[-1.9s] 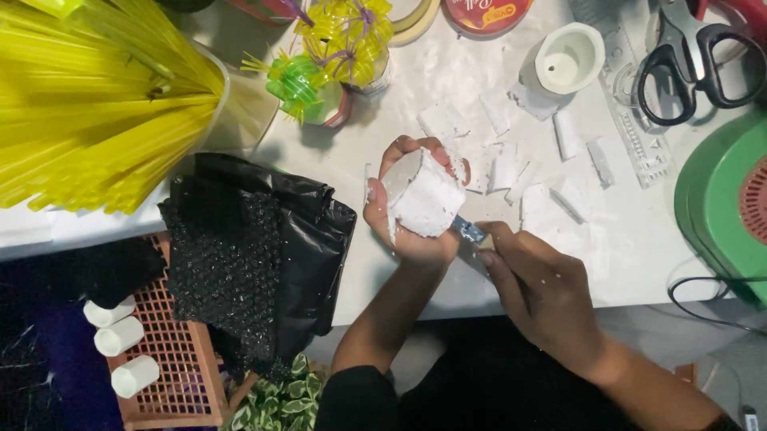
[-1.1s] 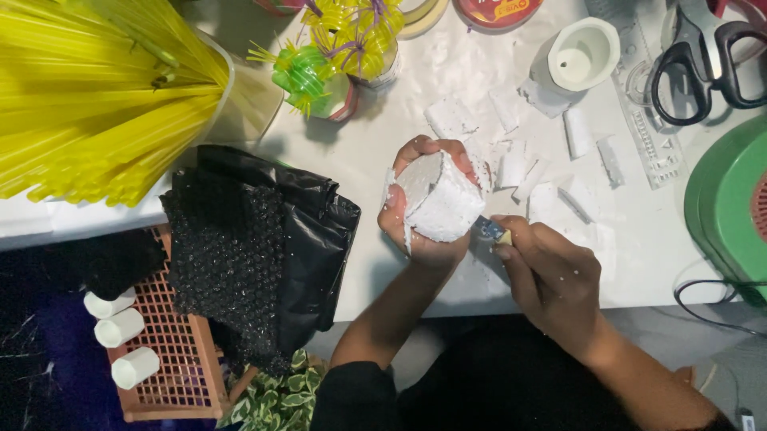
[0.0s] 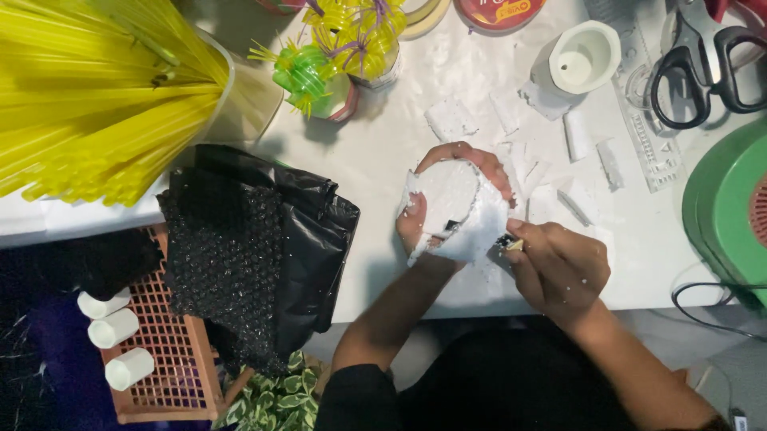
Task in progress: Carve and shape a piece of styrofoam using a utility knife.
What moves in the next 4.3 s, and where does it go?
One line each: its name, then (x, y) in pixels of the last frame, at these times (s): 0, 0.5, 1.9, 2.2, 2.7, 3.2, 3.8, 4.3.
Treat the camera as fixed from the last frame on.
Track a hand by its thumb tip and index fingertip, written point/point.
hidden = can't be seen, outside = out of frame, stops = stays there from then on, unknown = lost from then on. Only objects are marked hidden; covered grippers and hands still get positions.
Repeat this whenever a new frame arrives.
left hand: (409, 199)/(473, 157) (401, 195)/(462, 165) (391, 188)/(459, 165) (402, 194)/(469, 172) (399, 195)/(471, 173) (397, 194)/(469, 177) (412, 230)/(480, 159) (384, 171)/(465, 159)
right hand: (511, 252)/(505, 218) (507, 251)/(503, 227) (503, 251)/(491, 224) (510, 257)/(498, 231) (505, 260)/(497, 242) (507, 257)/(499, 237) (516, 247)/(500, 226) (501, 247)/(497, 225)

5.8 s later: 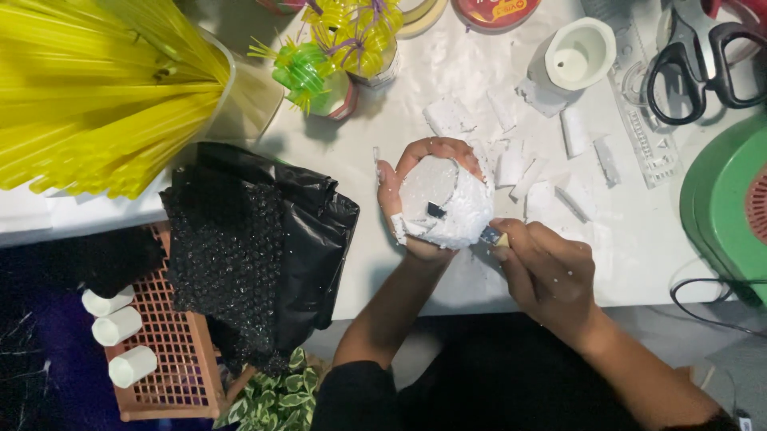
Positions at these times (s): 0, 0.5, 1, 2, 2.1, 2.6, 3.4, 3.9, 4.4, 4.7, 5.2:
white styrofoam cylinder: (445, 201) (446, 202) (453, 209) (444, 215) (442, 216) (466, 198) (461, 215) (448, 218) (453, 224) (454, 226) (451, 231)
yellow-handled utility knife: (500, 239) (508, 243) (509, 242) (507, 244) (505, 244) (526, 237) (516, 247) (513, 249) stops
left hand: (380, 166)/(446, 157) (388, 164)/(443, 155) (395, 172)/(450, 169) (389, 171)/(444, 175) (387, 173)/(443, 177) (356, 187)/(444, 130) (404, 166)/(465, 163) (385, 168)/(444, 167) (397, 178)/(447, 176) (401, 181)/(452, 179) (392, 177)/(446, 180)
right hand: (503, 238)/(494, 214) (506, 244)/(498, 217) (506, 253)/(497, 226) (493, 250)/(485, 222) (492, 250)/(484, 222) (524, 245)/(518, 224) (518, 253)/(510, 228) (516, 256)/(507, 226) (514, 256)/(504, 237) (510, 258)/(499, 233) (507, 256)/(500, 229)

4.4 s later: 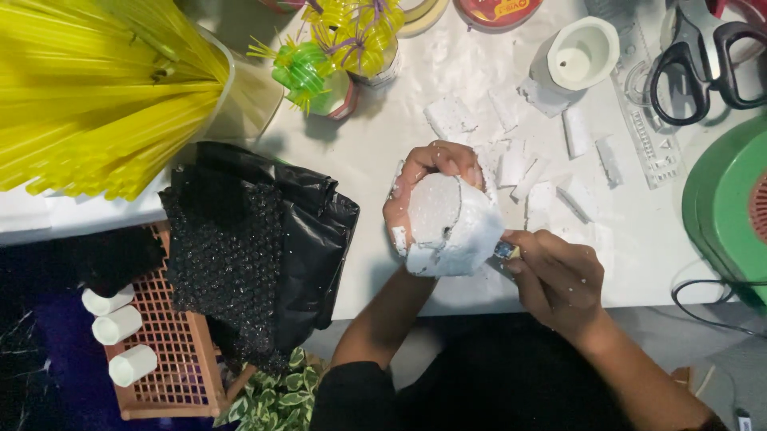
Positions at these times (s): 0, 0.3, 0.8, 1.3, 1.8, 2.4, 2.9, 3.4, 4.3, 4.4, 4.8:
white styrofoam cylinder: (454, 224) (456, 226) (453, 231) (447, 225) (448, 188) (429, 131) (429, 138) (421, 166) (427, 173) stops
yellow-handled utility knife: (512, 253) (513, 252) (510, 252) (512, 252) (526, 219) (511, 167) (501, 180) (491, 202) (500, 204) (498, 203) (492, 197)
left hand: (398, 177)/(449, 175) (402, 180)/(454, 178) (393, 176)/(447, 180) (385, 172)/(443, 178) (362, 159)/(445, 146) (410, 146)/(402, 124) (431, 166)/(417, 100) (368, 143)/(406, 129) (375, 154)/(407, 121) (371, 157)/(403, 119) (370, 159)/(398, 118)
right hand: (516, 256)/(506, 237) (512, 258)/(501, 233) (509, 256)/(502, 229) (514, 260)/(502, 233) (534, 235)/(524, 231) (524, 166)/(514, 202) (505, 197)/(505, 183) (495, 220)/(498, 192) (504, 219)/(504, 194) (502, 218)/(502, 195) (494, 209)/(499, 187)

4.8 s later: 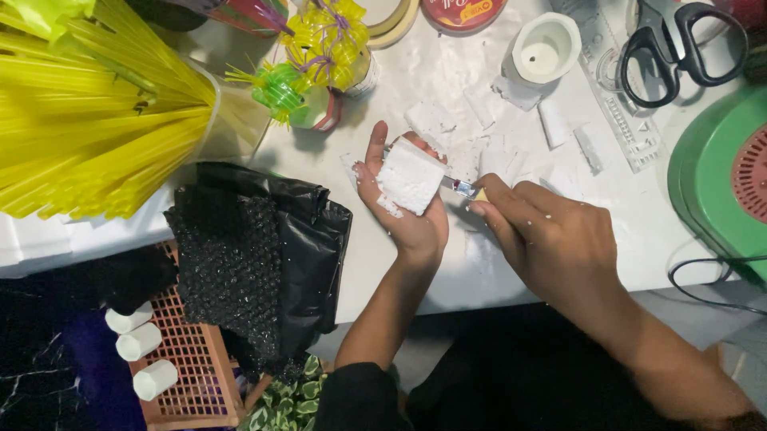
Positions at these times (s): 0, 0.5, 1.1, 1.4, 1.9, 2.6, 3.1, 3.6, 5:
white styrofoam cylinder: (410, 176) (434, 180) (436, 145) (446, 164) (450, 171) (447, 162) (446, 164) (441, 166) (462, 189)
yellow-handled utility knife: (477, 194) (556, 134) (597, 152) (579, 157) (570, 175) (503, 213) (498, 213) (497, 216) (526, 203)
left hand: (358, 167)/(383, 126) (394, 185)/(399, 118) (447, 191)/(409, 112) (444, 202)/(414, 110) (479, 203)/(432, 126) (436, 183)/(433, 129) (450, 196)/(433, 139) (442, 192)/(422, 139) (469, 228)/(437, 167)
right hand: (480, 206)/(483, 184) (561, 146)/(556, 158) (528, 156)/(545, 150) (499, 167)/(513, 141) (496, 179)/(496, 161) (503, 226)/(492, 201) (497, 225)/(489, 197) (498, 224)/(484, 205) (523, 212)/(515, 194)

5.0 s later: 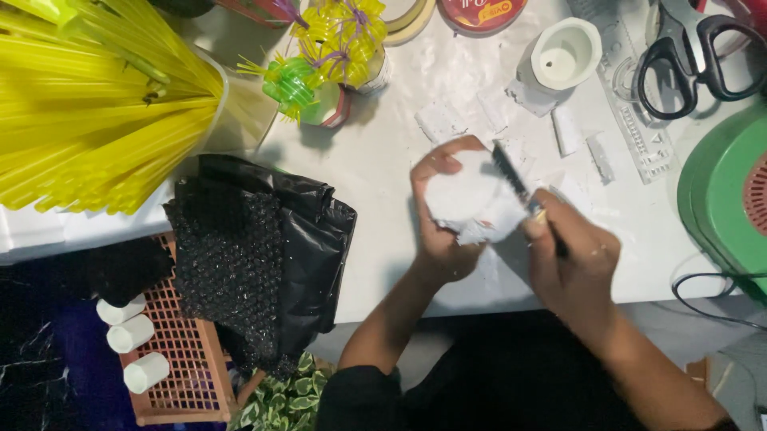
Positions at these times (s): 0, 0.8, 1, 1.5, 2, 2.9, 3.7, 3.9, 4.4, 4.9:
white styrofoam cylinder: (472, 195) (457, 178) (457, 178) (421, 163) (457, 176) (463, 185) (419, 154) (421, 159) (440, 165) (456, 182)
yellow-handled utility knife: (536, 212) (525, 226) (525, 225) (546, 217) (522, 222) (527, 226) (542, 194) (505, 203) (522, 183) (534, 189)
left hand: (478, 235)/(447, 171) (457, 206)/(439, 152) (456, 207)/(440, 155) (414, 190)/(390, 143) (453, 201)/(440, 151) (463, 217)/(447, 159) (447, 177)/(400, 119) (442, 195)/(402, 129) (458, 175)/(423, 155) (518, 193)/(439, 171)
right hand: (533, 221)/(525, 202) (527, 237)/(513, 215) (526, 234)/(511, 220) (548, 235)/(545, 205) (524, 236)/(513, 208) (530, 238)/(521, 211) (544, 208)/(548, 171) (516, 225)/(515, 189) (534, 211)/(537, 172) (545, 213)/(549, 179)

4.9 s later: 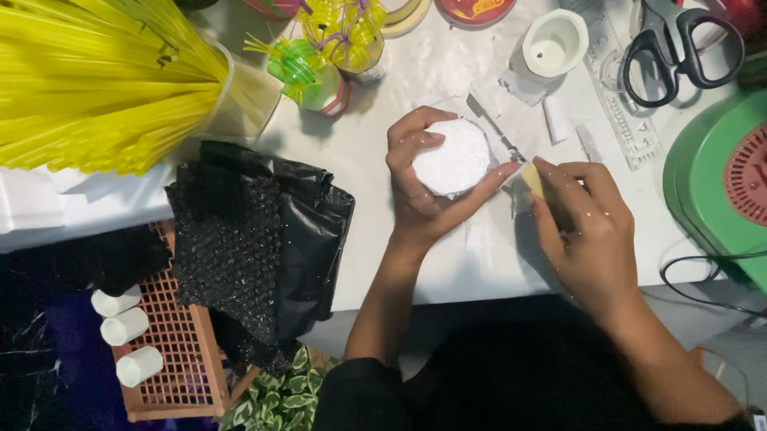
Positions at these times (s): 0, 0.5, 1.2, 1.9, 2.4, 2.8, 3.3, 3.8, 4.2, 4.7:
white styrofoam cylinder: (451, 157) (443, 151) (448, 146) (402, 132) (409, 134) (410, 134) (419, 137) stops
yellow-handled utility knife: (526, 170) (523, 171) (541, 178) (562, 168) (544, 183) (543, 201) (514, 221) (506, 218) (525, 201) (529, 194)
left hand: (510, 169)/(435, 142) (486, 154)/(427, 136) (487, 150)/(432, 123) (435, 143)/(379, 117) (457, 139)/(389, 114) (464, 146)/(395, 112) (468, 153)/(403, 112) (484, 153)/(408, 112) (487, 150)/(406, 111) (476, 142)/(408, 109)
right hand: (537, 193)/(539, 160) (537, 199)/(541, 164) (580, 203)/(543, 175) (582, 188)/(571, 172) (549, 211)/(554, 187) (549, 228)/(544, 208) (522, 245)/(495, 229) (518, 238)/(485, 229) (536, 222)/(504, 213) (537, 212)/(503, 204)

